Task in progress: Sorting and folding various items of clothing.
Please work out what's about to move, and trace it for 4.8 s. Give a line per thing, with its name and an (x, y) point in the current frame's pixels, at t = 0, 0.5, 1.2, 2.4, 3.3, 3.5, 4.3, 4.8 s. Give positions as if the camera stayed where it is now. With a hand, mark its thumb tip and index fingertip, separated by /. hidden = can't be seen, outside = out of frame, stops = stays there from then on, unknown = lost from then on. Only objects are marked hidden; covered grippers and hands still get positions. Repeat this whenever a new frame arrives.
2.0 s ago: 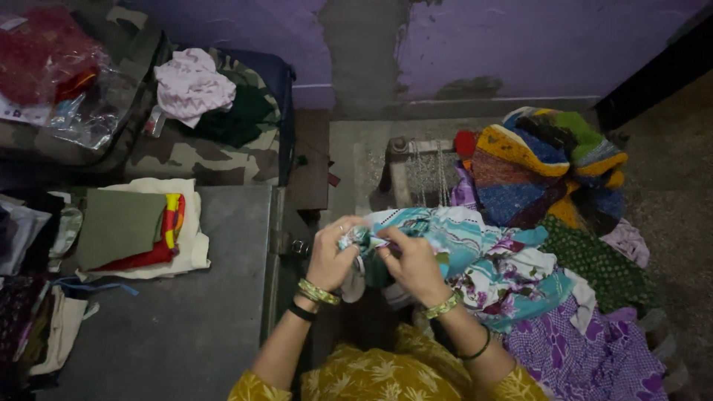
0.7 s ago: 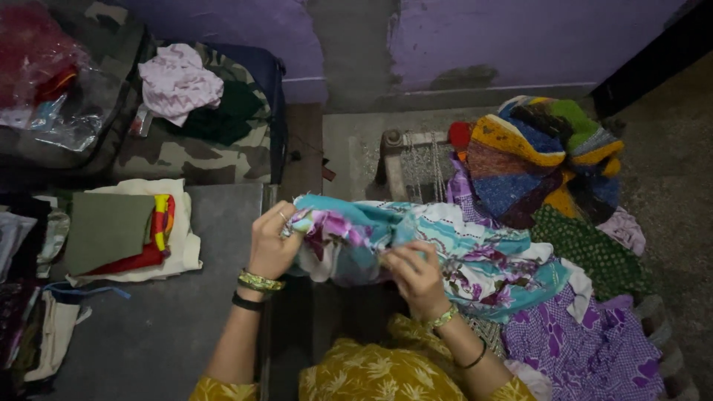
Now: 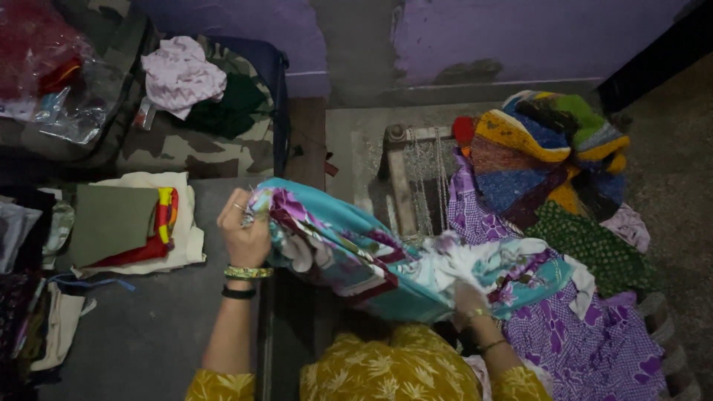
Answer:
turquoise and white floral cloth: (396, 267) (389, 271) (384, 255) (381, 260) (393, 250) (387, 251) (374, 255) (372, 254)
left hand: (267, 197)/(258, 200) (290, 209)/(289, 208) (294, 196)/(291, 194) (287, 199)/(283, 196) (305, 202)/(301, 201) (293, 200)/(291, 196) (292, 217)/(289, 219) (281, 207)/(278, 209)
right hand: (455, 324)/(446, 287) (390, 301)/(377, 275) (372, 281)/(363, 280) (415, 246)/(414, 242) (359, 265)/(366, 254) (369, 284)/(376, 279) (372, 269)/(374, 255) (381, 270)/(384, 258)

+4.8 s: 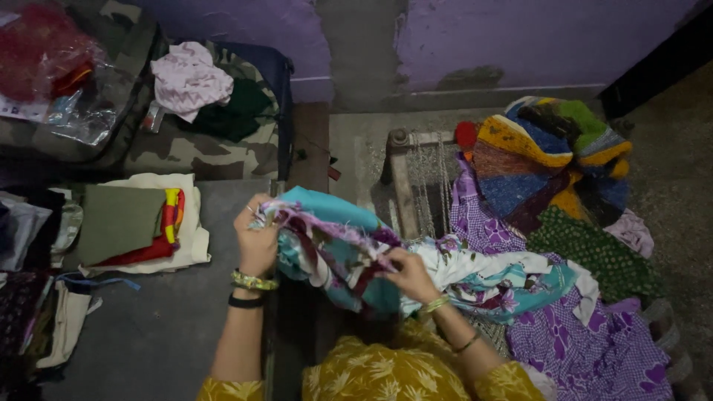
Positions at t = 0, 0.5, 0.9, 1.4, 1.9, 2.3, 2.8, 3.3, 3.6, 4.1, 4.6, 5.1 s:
turquoise and white floral cloth: (373, 256) (398, 230) (394, 221) (379, 196) (381, 213) (374, 229) (383, 240) (352, 203) (342, 176) (386, 185) (480, 263) (536, 330)
left hand: (284, 209)/(280, 211) (286, 175)/(283, 167) (274, 160)/(274, 143) (248, 125)/(242, 120) (265, 161)/(262, 167) (357, 191)/(346, 174) (363, 201)/(360, 196) (228, 81)/(228, 109) (210, 22)/(212, 47) outside/(307, 24) (427, 135)/(408, 148) (499, 206)/(506, 197)
right hand: (382, 273)/(385, 261) (496, 169)/(490, 153) (507, 164)/(497, 149) (497, 127)/(487, 117) (481, 169)/(479, 166) (385, 184)/(385, 171) (387, 218)/(393, 205) (446, 217)/(445, 205) (434, 234)/(437, 212) (450, 263)/(463, 252) (560, 364)/(571, 346) outside

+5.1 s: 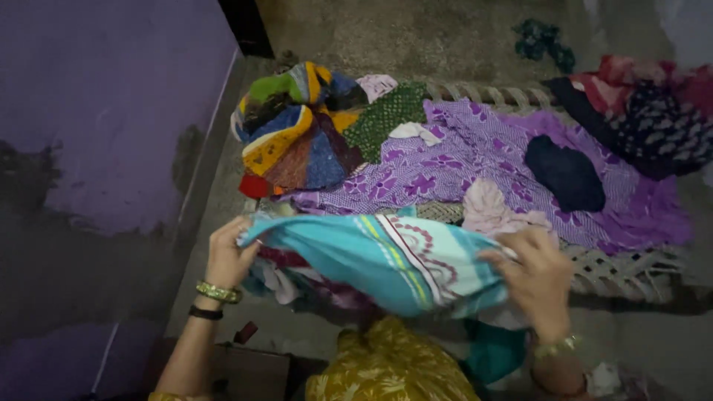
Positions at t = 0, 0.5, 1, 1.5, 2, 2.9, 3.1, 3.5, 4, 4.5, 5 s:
turquoise and white floral cloth: (373, 262) (360, 251) (355, 228) (349, 236) (348, 242) (375, 250) (413, 257) (357, 261) (386, 261) (374, 264) (377, 273)
left hand: (262, 241)/(256, 231) (264, 181)/(268, 182) (288, 130)/(310, 127) (295, 148)/(318, 146) (271, 158)/(295, 158) (273, 175)/(277, 177) (298, 197)/(299, 201) (240, 171)/(239, 174) (276, 209)/(280, 210) (268, 207)/(266, 208) (273, 217)/(271, 215)
right hand: (486, 258)/(497, 244) (467, 269)/(455, 250) (378, 311)/(371, 292) (355, 269)/(368, 250) (339, 309)/(349, 295) (503, 248)/(507, 242) (585, 261)/(585, 257) (476, 287)/(470, 278) (526, 233)/(526, 226) (507, 238)/(506, 233) (495, 253)/(495, 232)

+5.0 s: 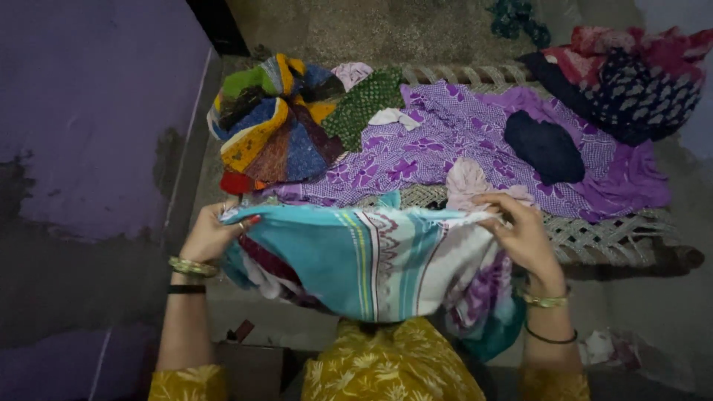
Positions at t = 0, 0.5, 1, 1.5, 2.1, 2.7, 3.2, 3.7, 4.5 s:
turquoise and white floral cloth: (368, 262) (363, 255) (376, 272) (354, 259) (350, 254) (337, 253) (323, 241) (329, 243) (320, 237)
left hand: (250, 223)/(248, 221) (341, 225)/(331, 218) (378, 253)/(377, 246) (307, 209)/(302, 213) (281, 218)/(280, 214) (225, 208)/(221, 197) (234, 189)/(242, 173) (215, 189)/(225, 174) (217, 181)/(236, 170)
right hand: (479, 223)/(476, 203) (402, 217)/(401, 216) (374, 243)/(373, 237) (413, 234)/(412, 232) (437, 224)/(437, 216) (459, 244)/(450, 236) (396, 291)/(387, 285) (439, 246)/(436, 246) (403, 260)/(415, 247)

